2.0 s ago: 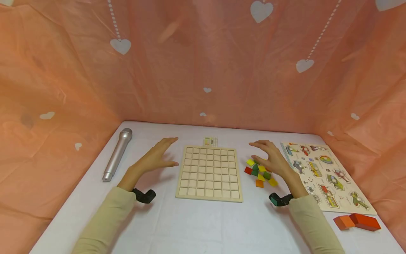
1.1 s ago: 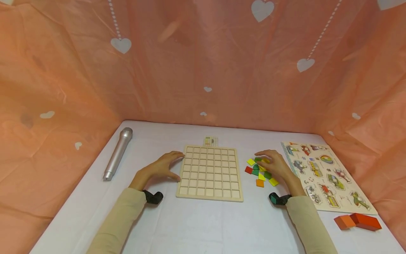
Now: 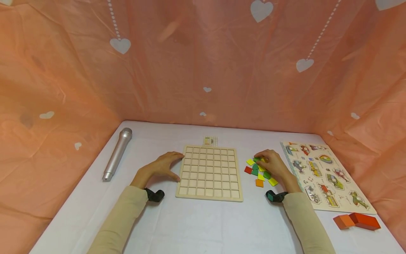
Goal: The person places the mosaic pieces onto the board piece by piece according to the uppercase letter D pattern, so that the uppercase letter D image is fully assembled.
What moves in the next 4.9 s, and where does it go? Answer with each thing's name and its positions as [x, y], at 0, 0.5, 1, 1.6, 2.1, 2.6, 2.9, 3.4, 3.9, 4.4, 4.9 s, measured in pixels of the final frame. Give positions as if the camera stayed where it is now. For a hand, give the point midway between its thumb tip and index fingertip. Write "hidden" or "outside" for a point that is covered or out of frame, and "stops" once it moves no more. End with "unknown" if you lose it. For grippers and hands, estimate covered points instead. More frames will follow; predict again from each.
light green square tile: [257, 158] [237, 151] [210, 151] [196, 156] stops
light green square tile: [266, 176] [266, 176] [266, 176] [266, 176] [266, 176] [266, 176] [266, 176] [266, 176] [268, 175] [267, 175] [257, 164]
right hand: [253, 160] [233, 152] [207, 152] [193, 156] [192, 156] [204, 151] [225, 152] [256, 165] [265, 176] [263, 176] [254, 164]

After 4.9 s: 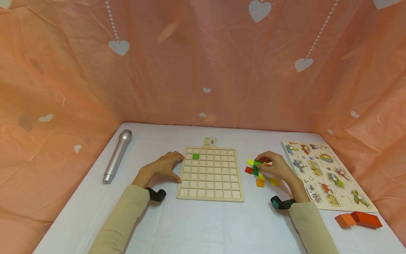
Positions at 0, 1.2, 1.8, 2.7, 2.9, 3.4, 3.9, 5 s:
light green square tile: [258, 164] [204, 156] stops
yellow quarter-circle tile: [265, 161] [265, 161] [265, 161] [265, 161] [265, 161] [265, 161] [265, 161] [252, 153]
right hand: [254, 164] [201, 157] [200, 157] [233, 155] [243, 156] [253, 156] [259, 154] [248, 154]

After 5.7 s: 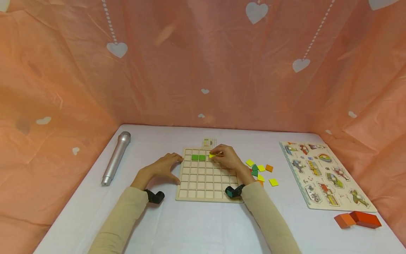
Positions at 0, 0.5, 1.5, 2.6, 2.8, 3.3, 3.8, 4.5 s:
dark green quarter-circle tile: [255, 168] [255, 168] [255, 168] [255, 167] [255, 167] [254, 167] [253, 163] [222, 157]
right hand: [208, 156] [206, 158] [210, 155] [252, 166] [254, 168] [252, 168] [249, 164] [219, 159]

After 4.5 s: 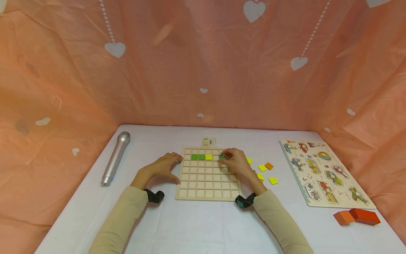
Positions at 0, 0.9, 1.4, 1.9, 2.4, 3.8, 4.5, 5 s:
dark green quarter-circle tile: [221, 156] [216, 163] stops
red square tile: [247, 169] [247, 169] [247, 169] [247, 169] [247, 168] [216, 170] stops
right hand: [218, 158] [213, 164] [219, 159] [240, 165] [244, 170] [213, 172] [222, 166] [245, 168]

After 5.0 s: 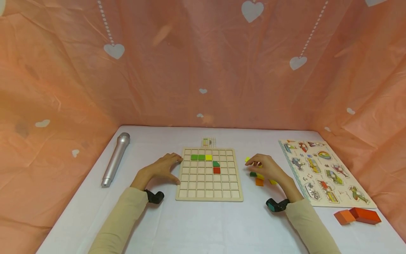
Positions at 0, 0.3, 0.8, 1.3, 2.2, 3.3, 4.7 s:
dark green quarter-circle tile: [253, 174] [252, 174] [252, 173] [235, 171] [217, 178] stops
right hand: [245, 168] [249, 173] [249, 174] [233, 171] [216, 180] [228, 166] [258, 177]

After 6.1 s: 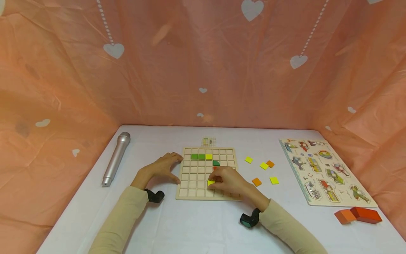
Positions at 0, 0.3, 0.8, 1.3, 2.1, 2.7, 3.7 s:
right hand: [206, 185] [206, 185] [206, 185] [208, 182] [242, 161] [260, 159] [262, 158]

